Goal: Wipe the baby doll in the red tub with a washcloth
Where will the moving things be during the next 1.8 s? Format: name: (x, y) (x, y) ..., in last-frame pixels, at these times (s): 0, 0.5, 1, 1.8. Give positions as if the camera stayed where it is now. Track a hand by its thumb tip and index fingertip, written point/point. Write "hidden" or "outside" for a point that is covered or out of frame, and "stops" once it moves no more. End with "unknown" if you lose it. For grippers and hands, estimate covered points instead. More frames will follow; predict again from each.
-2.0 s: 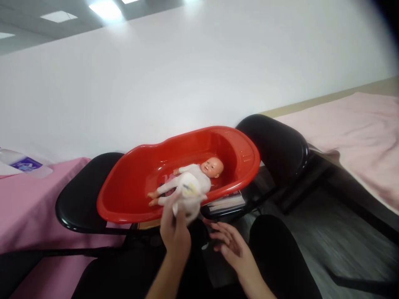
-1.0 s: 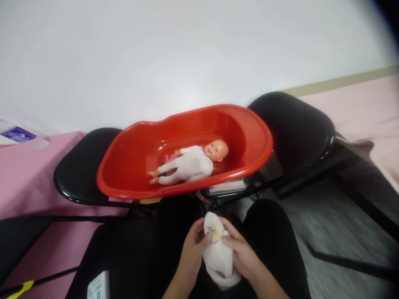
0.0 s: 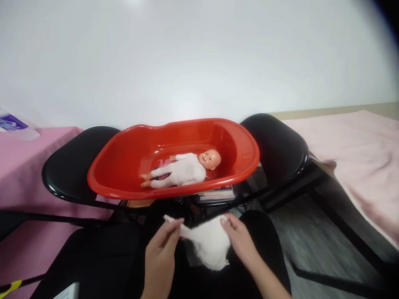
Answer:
white patterned washcloth: (208, 241) (161, 176) (183, 204) (193, 194)
left hand: (178, 227)/(175, 218) (146, 206)/(141, 194) (166, 230)/(166, 220) (174, 197)/(173, 183)
right hand: (221, 219)/(221, 227) (223, 168)/(217, 166) (212, 219)/(205, 212) (213, 196)/(213, 196)

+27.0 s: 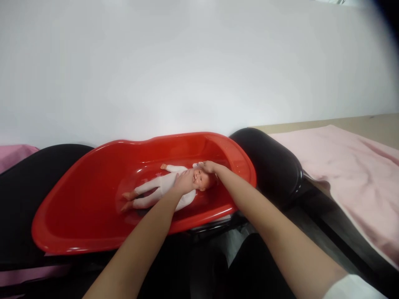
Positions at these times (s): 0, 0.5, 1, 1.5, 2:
white patterned washcloth: (198, 166) (190, 168) (206, 167) (197, 168) (210, 179)
right hand: (194, 163)/(196, 170) (189, 165)/(188, 171) (198, 161)/(203, 168) (190, 168)/(195, 175) (197, 165)/(203, 173)

